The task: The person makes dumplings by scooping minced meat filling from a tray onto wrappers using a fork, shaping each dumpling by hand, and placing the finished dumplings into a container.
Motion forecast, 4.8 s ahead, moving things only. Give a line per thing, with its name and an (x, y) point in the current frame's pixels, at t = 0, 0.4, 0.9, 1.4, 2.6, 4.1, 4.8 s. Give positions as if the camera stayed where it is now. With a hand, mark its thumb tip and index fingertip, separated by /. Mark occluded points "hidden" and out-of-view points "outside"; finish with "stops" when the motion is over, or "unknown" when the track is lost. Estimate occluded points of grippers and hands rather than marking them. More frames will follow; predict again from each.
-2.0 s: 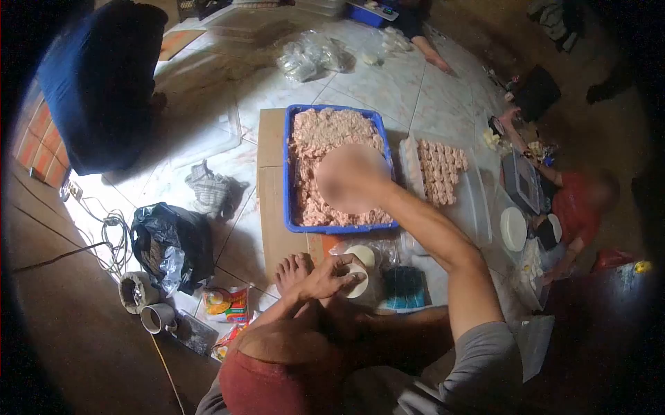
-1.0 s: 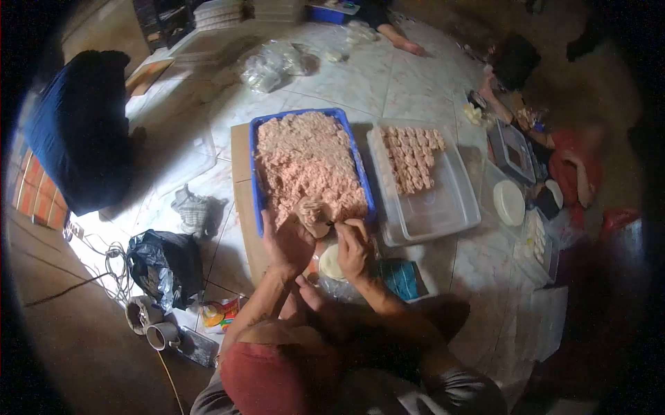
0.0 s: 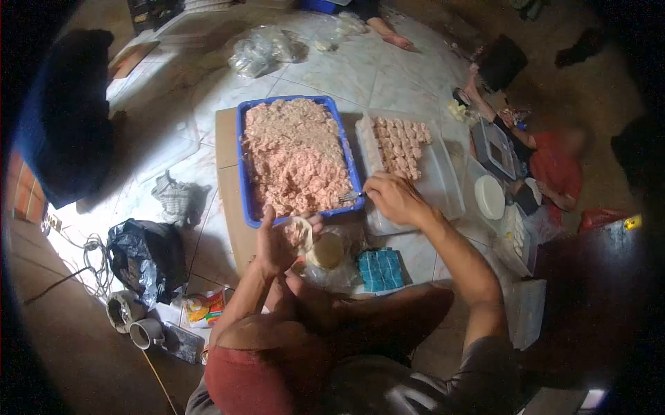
metal fork: (354, 195) (327, 226) (319, 249) (343, 203) (338, 233) (334, 257) (347, 256)
round dumpling wrapper: (298, 234) (296, 228) (303, 230) (298, 251) (325, 253) (318, 237) (308, 228)
left hand: (266, 204)/(310, 211) (258, 201)/(308, 204) (269, 207)/(307, 211) (275, 226)/(309, 240) (321, 220)/(336, 231) (339, 254)/(327, 233) (339, 246)/(323, 221)
right hand: (374, 190)/(370, 190) (349, 233)/(343, 228) (340, 251)/(333, 245) (360, 201)/(355, 201) (332, 252)/(324, 243) (335, 256)/(331, 257) (351, 260)/(343, 257)

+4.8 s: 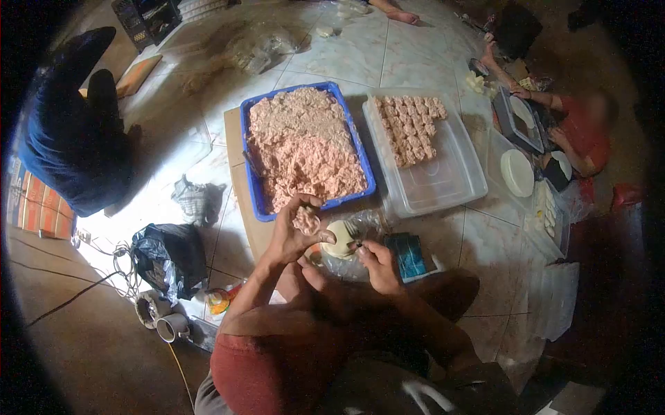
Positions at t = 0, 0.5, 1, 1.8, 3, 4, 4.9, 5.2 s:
metal fork: (355, 245) (353, 226) (358, 225) (343, 231) (323, 164) (323, 164) (312, 165) (316, 165)
round dumpling wrapper: (306, 220) (316, 222) (321, 222) (326, 224) (337, 205) (446, 144) hidden hidden
left hand: (338, 237)/(321, 211) (336, 240)/(325, 213) (336, 229)/(328, 212) (333, 236)/(327, 215) (313, 211)/(322, 197) (351, 261)/(351, 240) (329, 246)/(337, 232) (335, 250)/(332, 240)
right hand: (359, 249)/(352, 246) (372, 234)/(368, 223) (367, 240)/(367, 236) (356, 235)/(358, 234) (337, 216)/(337, 188) (444, 145)/(449, 130) (317, 160)/(318, 153) (333, 156)/(335, 153)

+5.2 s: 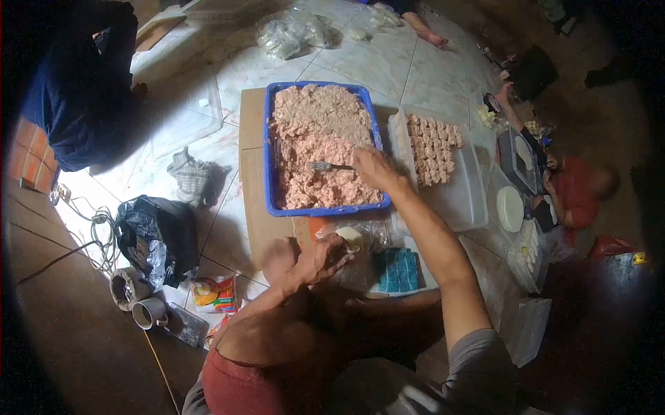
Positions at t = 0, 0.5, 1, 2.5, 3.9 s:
metal fork: (336, 167) (333, 158) (359, 166) (348, 195) (358, 215)
round dumpling wrapper: (348, 240) (349, 241) (334, 254) (328, 253) (287, 218)
left hand: (348, 257)/(344, 247) (351, 258)/(345, 249) (336, 247)/(320, 238) (329, 247)/(327, 241) (261, 195)/(291, 195)
right hand: (356, 162)/(359, 160) (347, 161)/(346, 157) (373, 174)/(364, 167) (361, 201)/(355, 197) (387, 230)/(380, 223)

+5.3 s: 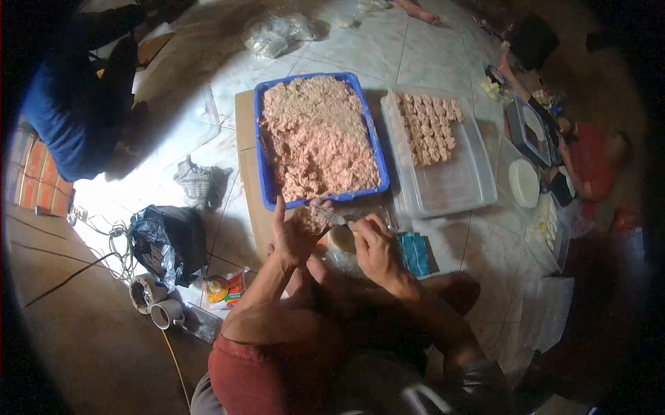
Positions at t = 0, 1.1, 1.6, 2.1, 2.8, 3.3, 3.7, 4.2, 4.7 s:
metal fork: (339, 220) (336, 220) (339, 232) (340, 237) (342, 233) (339, 230) (343, 223) (354, 211) (341, 222)
round dumpling wrapper: (311, 221) (317, 211) (317, 218) (312, 209) (321, 212) (313, 211) (320, 219) stops
left hand: (276, 196)/(320, 200) (330, 216)/(327, 195) (338, 228)/(324, 216) (340, 226)/(325, 196) (346, 232)/(331, 210) (339, 230)/(325, 199) (328, 227)/(322, 213) (339, 228)/(329, 206) (339, 231)/(329, 201)
right hand: (359, 231)/(354, 223) (348, 229)/(343, 227) (347, 238)/(345, 237) (342, 245)/(335, 247) (345, 242)/(343, 238) (353, 240)/(351, 230) (357, 236)/(355, 231) (366, 230)/(365, 228) (355, 233)/(355, 230)

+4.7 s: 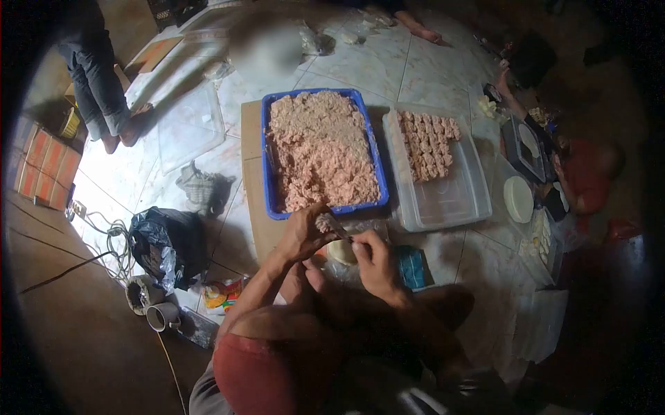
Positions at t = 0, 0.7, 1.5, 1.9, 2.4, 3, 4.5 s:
metal fork: (342, 232) (345, 236) (343, 183) (343, 183) (343, 183) (313, 163) (350, 175)
round dumpling wrapper: (324, 223) (329, 226) (426, 195) (448, 174) (432, 168) (448, 173) (448, 173)
round dumpling wrapper: hidden hidden (353, 244) (353, 244) (353, 244) (340, 250) (331, 254)
left hand: (341, 240)/(332, 212) (340, 236)/(332, 216) (362, 244)/(359, 228) (374, 276)/(378, 268) (334, 256)/(339, 241) (343, 248)/(338, 240) (335, 248)/(333, 238)
right hand: (357, 242)/(357, 240) (357, 247)/(358, 247) (428, 201)/(438, 183) (452, 177)/(468, 158) (431, 166)/(432, 162) (334, 171)/(330, 165) (358, 172)/(358, 172)

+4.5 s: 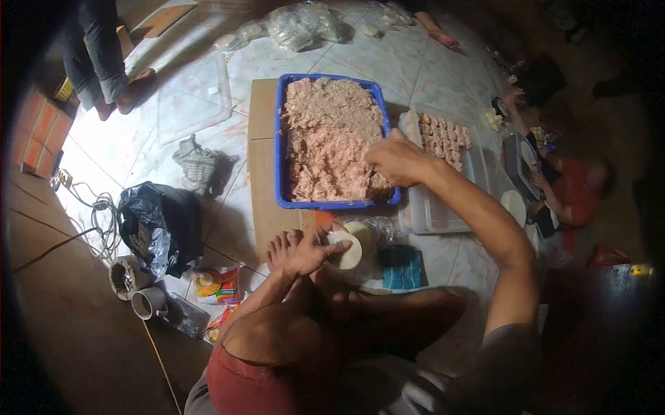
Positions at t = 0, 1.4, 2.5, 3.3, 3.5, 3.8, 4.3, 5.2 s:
metal fork: (371, 171) (353, 229) (365, 218) (360, 235) (374, 224) (350, 238) (344, 234) (355, 231)
round dumpling wrapper: (344, 250) (318, 213) (340, 232) (331, 218) (328, 218) (321, 218) stops
left hand: (351, 245)/(347, 234) (284, 187)/(318, 182) (314, 187)/(358, 211) (295, 183)/(337, 187) (299, 181)/(338, 191) (298, 188)/(333, 192) (301, 183)/(334, 189) (297, 187)/(329, 195)
right hand: (380, 169)/(379, 169) (373, 239)/(370, 235) (389, 224)/(380, 220) (373, 247)/(372, 241) (389, 236)/(387, 227) (365, 246)/(362, 238) (364, 248)/(360, 241) (373, 245)/(372, 236)

